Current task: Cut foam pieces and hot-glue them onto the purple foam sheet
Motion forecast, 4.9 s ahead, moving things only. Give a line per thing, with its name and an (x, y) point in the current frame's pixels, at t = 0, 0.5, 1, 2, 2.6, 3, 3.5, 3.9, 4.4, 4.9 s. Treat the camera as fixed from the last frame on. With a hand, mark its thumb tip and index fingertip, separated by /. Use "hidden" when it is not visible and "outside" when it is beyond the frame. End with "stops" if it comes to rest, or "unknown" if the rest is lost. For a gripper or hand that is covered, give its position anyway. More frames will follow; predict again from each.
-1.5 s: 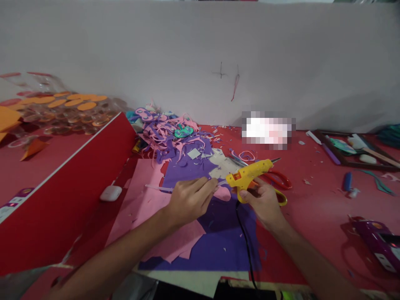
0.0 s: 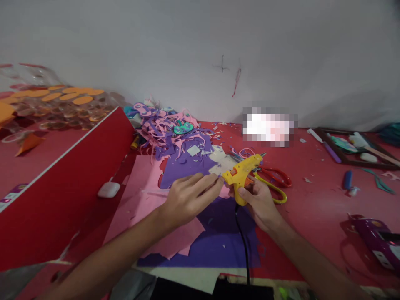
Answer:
yellow hot glue gun: (242, 172) (244, 173) (245, 175) (241, 174) (246, 171) (245, 172) (243, 168) (248, 167) (263, 162) (248, 173)
long translucent glue stick: (161, 195) (164, 195) (163, 197) (163, 200) (159, 208) (160, 209) (221, 178) (205, 237) (304, 242) (345, 237)
left hand: (211, 188)/(222, 183) (215, 186)/(227, 176) (214, 185)/(230, 179) (217, 184)/(225, 171) (219, 183)/(217, 178) (219, 184)/(219, 184) (221, 177)/(222, 182) (247, 186)/(238, 186) (261, 191)/(263, 195) (294, 205)/(297, 199)
right hand: (237, 187)/(232, 178) (235, 189)/(233, 178) (233, 192)/(230, 179) (234, 190)/(229, 179) (238, 185)/(234, 176) (236, 188)/(233, 178) (235, 182)/(240, 168) (237, 184)/(246, 169) (248, 169)/(256, 165) (279, 193)/(268, 192)

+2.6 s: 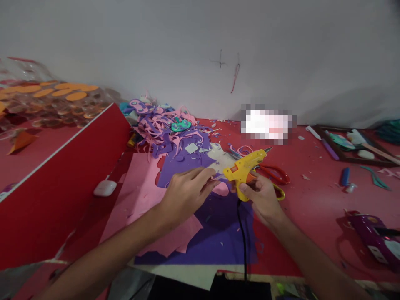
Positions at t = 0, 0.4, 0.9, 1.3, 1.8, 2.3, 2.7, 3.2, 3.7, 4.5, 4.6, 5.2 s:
yellow hot glue gun: (244, 168) (243, 169) (241, 166) (246, 165) (261, 159) (246, 171) (243, 173) (269, 170) (257, 175) (268, 169) (268, 169) (261, 172)
long translucent glue stick: (155, 207) (156, 208) (218, 176) (202, 235) (300, 239) (342, 234) (337, 223) (341, 203) (336, 210) (350, 206) (350, 206) (347, 208)
pink cloud-shaped foam cutout: (220, 188) (220, 188) (220, 188) (220, 188) (220, 188) (220, 188) (220, 188) (217, 187) (216, 186) (221, 188) (222, 202) (222, 201)
left hand: (216, 181)/(215, 176) (216, 182)/(216, 182) (219, 174)/(219, 179) (244, 184)/(236, 184) (259, 188)/(261, 193) (292, 202)/(294, 196) (292, 203)/(298, 197) (210, 186)/(214, 176) (215, 191)/(213, 179) (214, 184)/(213, 187) (215, 190)/(215, 192) (207, 190)/(206, 183)
right hand: (236, 183)/(232, 174) (233, 186)/(231, 175) (232, 180)/(238, 165) (235, 181)/(244, 167) (246, 166)/(254, 163) (277, 190)/(266, 190) (271, 182)/(259, 180) (266, 172)/(254, 181) (244, 186)/(247, 187) (262, 177)/(254, 182) (263, 177)/(253, 181) (254, 179)/(248, 184)

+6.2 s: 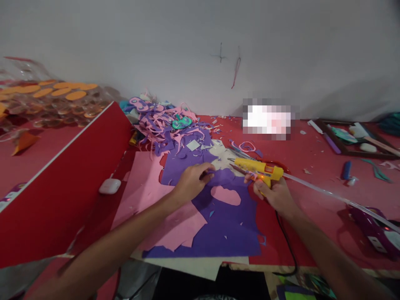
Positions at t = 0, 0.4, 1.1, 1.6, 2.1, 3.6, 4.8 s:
yellow hot glue gun: (261, 169) (251, 178) (236, 188) (234, 187) (237, 187) (247, 182) (252, 180)
long translucent glue stick: (342, 199) (333, 213) (322, 229) (322, 230) (322, 229) (327, 212) (330, 210)
right hand: (252, 178)/(249, 183) (245, 187)/(244, 188) (233, 196)/(239, 197) (232, 195)/(240, 197) (235, 195)/(243, 196) (245, 187)/(248, 188) (246, 187)/(249, 186)

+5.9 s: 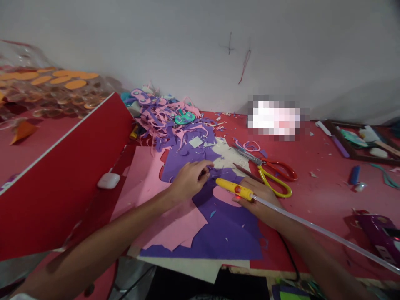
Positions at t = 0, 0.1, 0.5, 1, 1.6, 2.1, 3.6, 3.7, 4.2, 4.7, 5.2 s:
yellow hot glue gun: (236, 188) (234, 188) (237, 188) (242, 186) (249, 183) (251, 184) (237, 190) (238, 190) (242, 189) (245, 187) (249, 184)
long translucent glue stick: (327, 232) (327, 230) (327, 224) (331, 221) (335, 216) (333, 216) (328, 226) (329, 226) (332, 223) (336, 218) (338, 212)
right hand: (231, 196)/(241, 199) (232, 195)/(241, 199) (234, 193)/(243, 198) (238, 190)/(245, 195) (244, 188)/(249, 193) (247, 189)/(254, 192) (233, 197)/(244, 201) (234, 197)/(245, 200) (238, 195)/(249, 200) (243, 193)/(248, 196) (246, 190)/(249, 192)

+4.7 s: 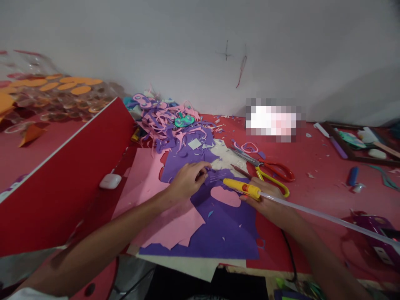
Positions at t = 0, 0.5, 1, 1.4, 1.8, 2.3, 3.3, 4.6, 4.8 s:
yellow hot glue gun: (243, 187) (247, 185) (249, 184) (251, 183) (251, 184) (239, 185) (236, 187) (243, 184) (243, 185)
long translucent glue stick: (331, 218) (332, 212) (333, 212) (335, 210) (337, 208) (326, 214) (320, 210) (326, 206) (326, 206)
right hand: (240, 193)/(246, 197) (244, 191)/(247, 192) (247, 189)/(250, 193) (249, 189)/(254, 193) (248, 190)/(251, 192) (237, 190)/(244, 194) (232, 194)/(238, 197) (239, 188)/(246, 195) (239, 189)/(249, 198)

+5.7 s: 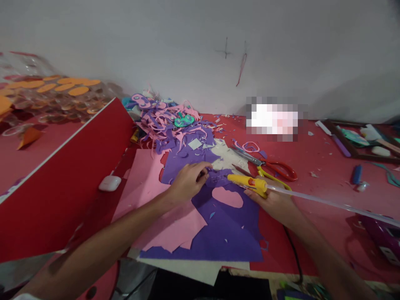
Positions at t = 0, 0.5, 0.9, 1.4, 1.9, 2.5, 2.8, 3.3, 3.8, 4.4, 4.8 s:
yellow hot glue gun: (249, 182) (250, 183) (253, 181) (255, 181) (239, 192) (237, 191) (240, 192) (245, 189) (249, 187) (254, 185) (257, 183)
long translucent glue stick: (334, 205) (334, 204) (335, 200) (334, 199) (326, 220) (323, 219) (325, 214) (328, 213) (331, 206) (333, 203) (336, 202)
right hand: (246, 187)/(249, 191) (246, 188)/(250, 190) (248, 186)/(250, 186) (249, 187)/(252, 186) (236, 198)/(247, 203) (233, 198)/(242, 202) (236, 194)/(245, 201) (241, 192)/(251, 200) (245, 191)/(251, 197) (249, 190)/(256, 194) (252, 188)/(253, 188)

